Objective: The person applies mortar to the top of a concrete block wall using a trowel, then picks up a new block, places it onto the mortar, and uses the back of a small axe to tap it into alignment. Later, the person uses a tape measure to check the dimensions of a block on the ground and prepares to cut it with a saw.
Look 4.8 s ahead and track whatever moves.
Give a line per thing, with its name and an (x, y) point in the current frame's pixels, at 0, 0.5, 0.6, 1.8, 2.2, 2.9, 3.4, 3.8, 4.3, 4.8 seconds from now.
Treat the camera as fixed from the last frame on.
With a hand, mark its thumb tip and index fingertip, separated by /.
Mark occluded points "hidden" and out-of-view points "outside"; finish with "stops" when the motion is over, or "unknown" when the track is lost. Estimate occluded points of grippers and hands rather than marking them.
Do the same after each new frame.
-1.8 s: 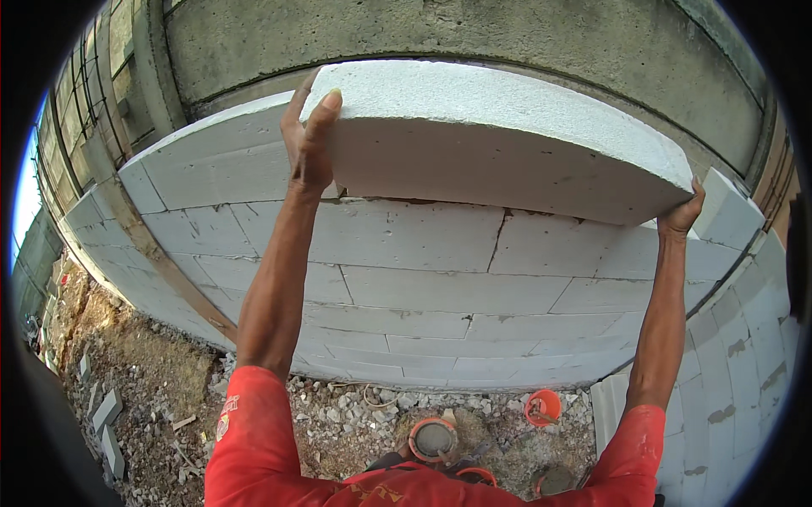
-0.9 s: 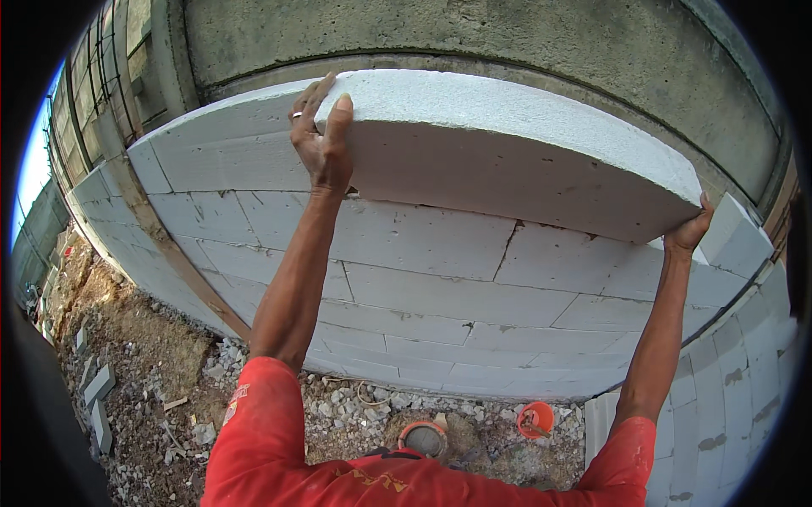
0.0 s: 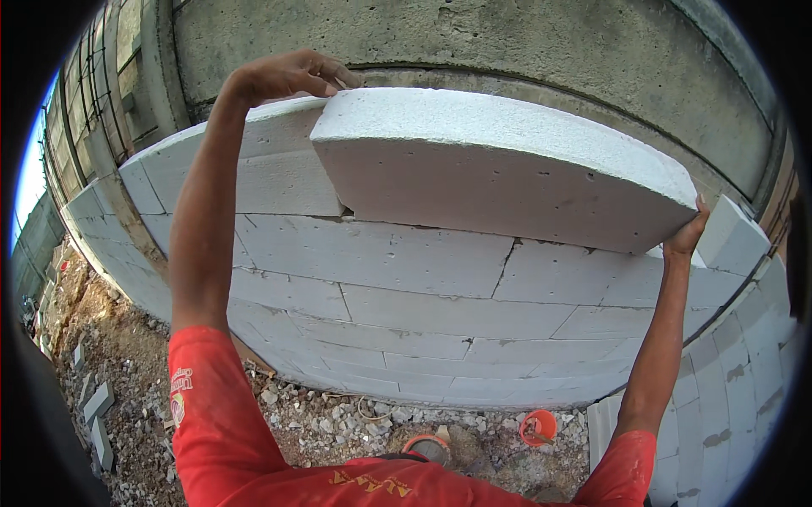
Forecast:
large white concrete block: (507, 171) (511, 171) (508, 169) (499, 174) (506, 177) (508, 179) (488, 170) (502, 175) (502, 175) (499, 166)
thin guide string: (343, 86) (346, 55) (343, 85) hidden (697, 177) (697, 177) (697, 177) (697, 177) hidden hidden
left hand: (329, 97)/(351, 75) (330, 74)/(347, 60) (328, 98)/(343, 76) (322, 124)/(321, 100) (319, 124)/(318, 106) (319, 117)/(319, 104) (331, 115)/(329, 97) (329, 113)/(324, 98) (330, 115)/(327, 101) (338, 114)/(338, 96)
right hand: (700, 192)/(678, 172) (698, 188)/(678, 171) (692, 177)/(676, 165) (667, 187)/(659, 190) (631, 250)/(634, 247) (633, 247)/(636, 247) (638, 252)/(640, 252) (637, 250)/(639, 250) (637, 252)/(640, 251) (532, 348)/(522, 349)

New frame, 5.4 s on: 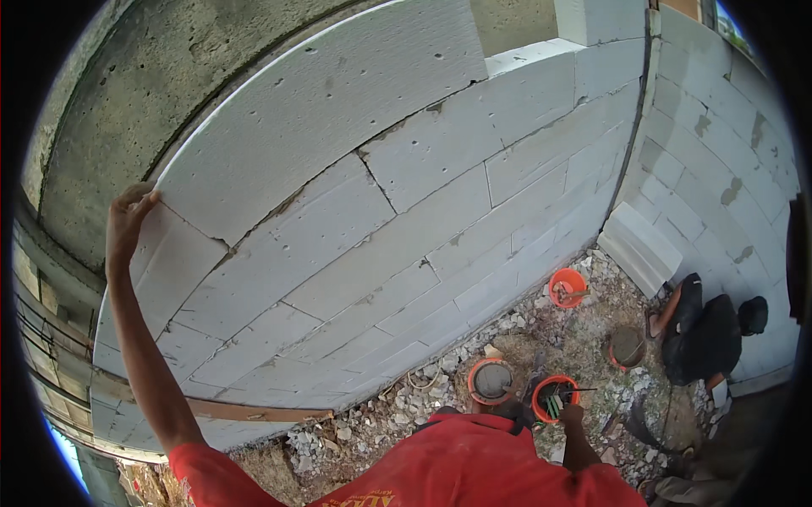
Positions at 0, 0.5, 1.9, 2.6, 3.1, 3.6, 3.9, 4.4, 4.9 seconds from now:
large white concrete block: (317, 108) (276, 141) (276, 141) (322, 103) (321, 108) (346, 92) (337, 95) (307, 99) hidden
small axe with orange and black handle: hidden (512, 452) (538, 465) outside (282, 27) (583, 79) (564, 67) (601, 124) (609, 118)
left hand: (163, 194)/(161, 183) (289, 251)/(276, 238) (465, 418)/(466, 402) (186, 142)/(181, 142) (187, 140)/(180, 140) (270, 67)/(236, 62) (340, 65)/(293, 54) (474, 91)/(475, 58) unknown
right hand: (566, 411)/(569, 411) (514, 455)/(516, 454) (529, 455)/(539, 455) (258, 8)/outside (245, 39)/(252, 17) (561, 27)/(558, 44) (540, 30)/(533, 38) (590, 86)/(579, 86) (604, 89)/(583, 74)

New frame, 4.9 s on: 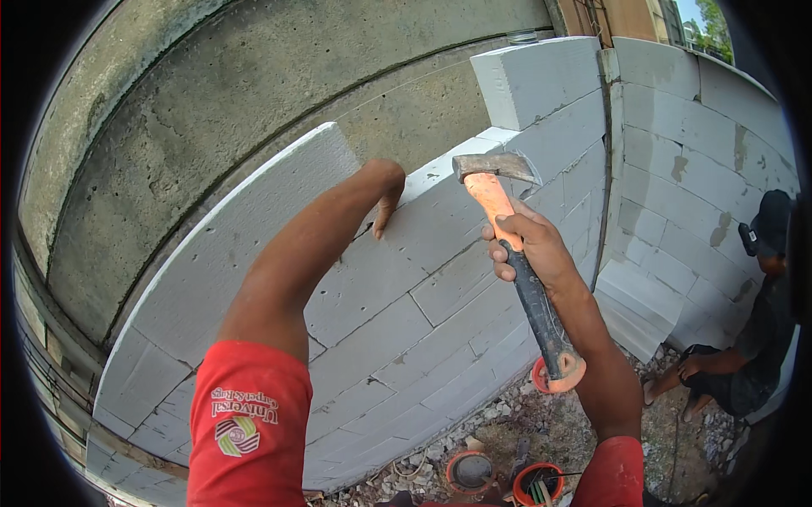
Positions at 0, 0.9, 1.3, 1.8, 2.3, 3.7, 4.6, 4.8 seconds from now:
large white concrete block: hidden hidden (239, 244) (234, 249) (244, 245) (209, 280) (250, 254) (268, 246)
small axe with orange and black handle: (515, 251) (427, 156) (540, 339) (454, 191) (418, 161) (255, 280) (230, 167) (236, 117)
right hand: (504, 218)/(485, 200) (401, 129)/(390, 131) (533, 325)/(521, 286) (436, 205)/(449, 170) (397, 169)/(416, 153) (236, 304)/(230, 281) (179, 199)/(210, 179) (191, 155)/(224, 140)

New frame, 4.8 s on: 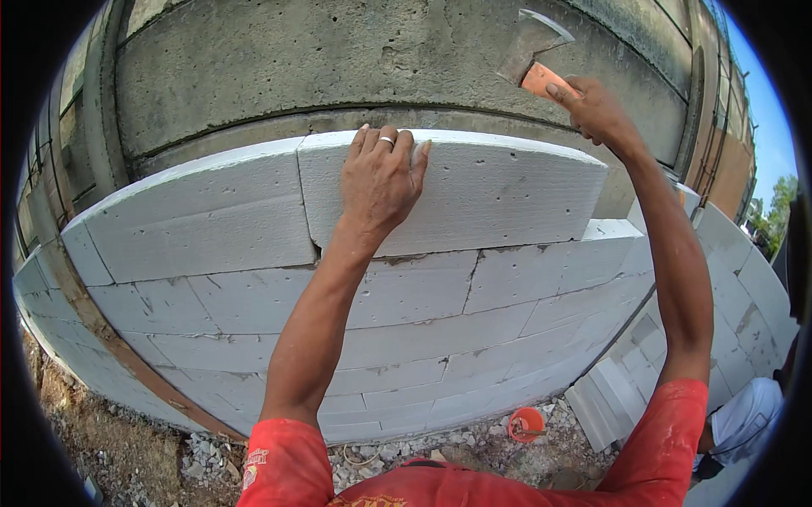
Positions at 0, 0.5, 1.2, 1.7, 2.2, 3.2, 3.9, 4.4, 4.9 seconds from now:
small axe with orange and black handle: (574, 104) (623, 165) (446, 496) (466, 496) (459, 492) hidden hidden hidden hidden
orange bucket of wet mortar: (432, 480) (432, 480) (432, 480) (432, 480) (433, 480) (492, 415) (591, 362) (638, 327) (651, 282)
trowel with wooden handle: hidden hidden hidden (456, 481) (456, 481) (484, 425) (554, 378) (600, 314) (615, 218)
left hand: (426, 145)/(409, 133) (398, 135)/(384, 122) (416, 464)/(407, 452) outside (423, 484)/(415, 480) (494, 381)/(497, 391) (553, 301)/(575, 319) (617, 245)/(622, 262) (644, 185)/(636, 196)
right hand: (548, 94)/(560, 108) (589, 149)/(602, 162) (441, 496)/(443, 497) (461, 497)/(468, 496) (450, 502)/(458, 499) (496, 435)/(494, 430) (574, 382)/(571, 371) (632, 302)/(626, 307) (649, 215)/(643, 224)

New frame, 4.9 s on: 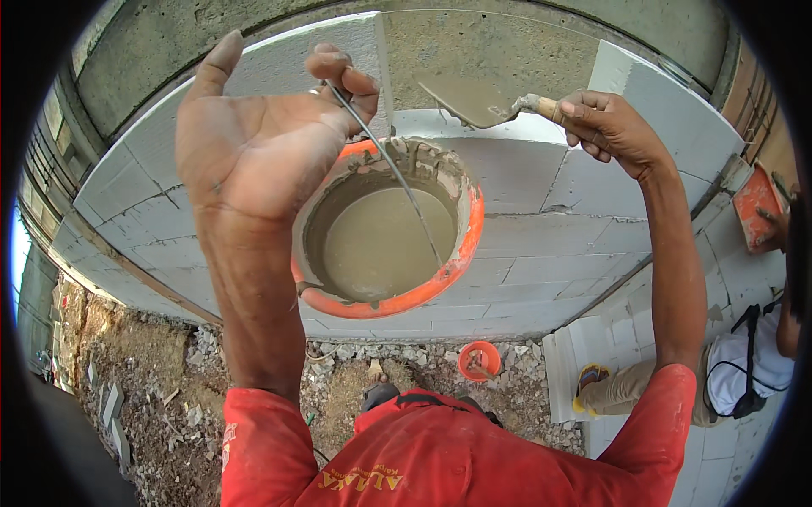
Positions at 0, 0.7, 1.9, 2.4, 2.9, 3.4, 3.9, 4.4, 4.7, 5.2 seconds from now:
orange bucket of wet mortar: (387, 228) (390, 303) (381, 307) (385, 301) (358, 309) (367, 313) (368, 315) (365, 326) (366, 322) (370, 313)
trowel with wooden handle: (514, 105) (562, 112) (450, 340) (478, 357) (601, 167) (588, 150) (535, 144) (481, 143) (514, 175) (435, 348)
left hand: (253, 41)/(317, 51) (291, 200)/(337, 220) (360, 236)/(391, 266) (335, 225)/(377, 251) (318, 240)/(355, 263) (339, 254)/(361, 275) (339, 258)/(362, 279) (334, 265)/(359, 285) (330, 266)/(353, 286) (332, 252)/(367, 276)
right hand: (560, 95)/(562, 116) (600, 143)/(603, 119) (455, 371)/(458, 346) (487, 374)/(485, 361) (602, 185)/(602, 172) (575, 135)/(577, 132) (505, 127)/(513, 121) (472, 142)/(475, 131) (483, 184)/(488, 169) (433, 367)/(429, 347)

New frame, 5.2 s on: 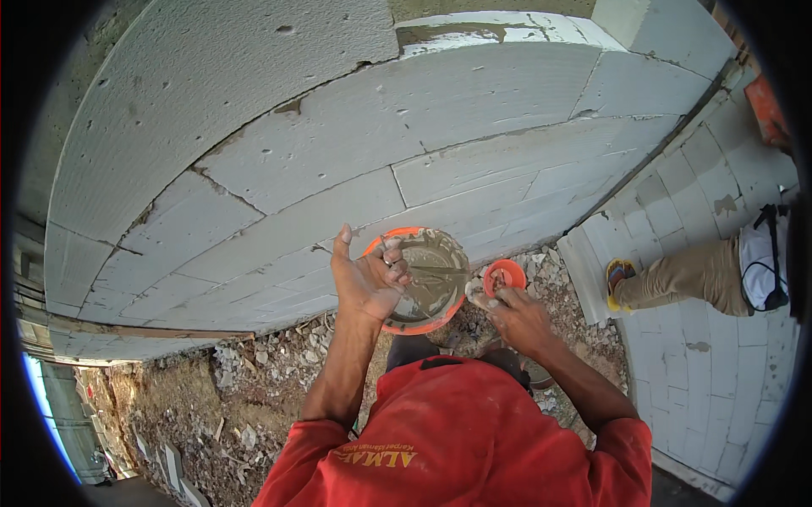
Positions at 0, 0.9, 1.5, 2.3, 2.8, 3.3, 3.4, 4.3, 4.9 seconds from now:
orange bucket of wet mortar: (417, 280) (410, 325) (415, 340) (427, 353) (429, 334) (424, 332) stops
trowel with wooden handle: (467, 283) (390, 351) (389, 345) (389, 345) (389, 345) (389, 345) (389, 345) hidden hidden
green tape measure with yellow blade: hidden hidden hidden hidden hidden hidden (399, 437) (371, 329) (320, 296)
left hand: (345, 224)/(398, 238) (404, 294)/(410, 313) (418, 326)/(416, 330) (422, 339)/(419, 346) (411, 320)/(413, 323) (412, 320)/(412, 322) (407, 320)/(406, 319) (373, 347)/(396, 303) (338, 296)/(334, 278)
right hand: (493, 313)/(483, 293) (383, 351)/(392, 343) (378, 443)/(378, 442) (426, 407)/(427, 411) (432, 404)/(444, 411) (414, 426)/(411, 433) (408, 433)/(405, 440) (379, 332)/(382, 328) (497, 263)/(492, 257)

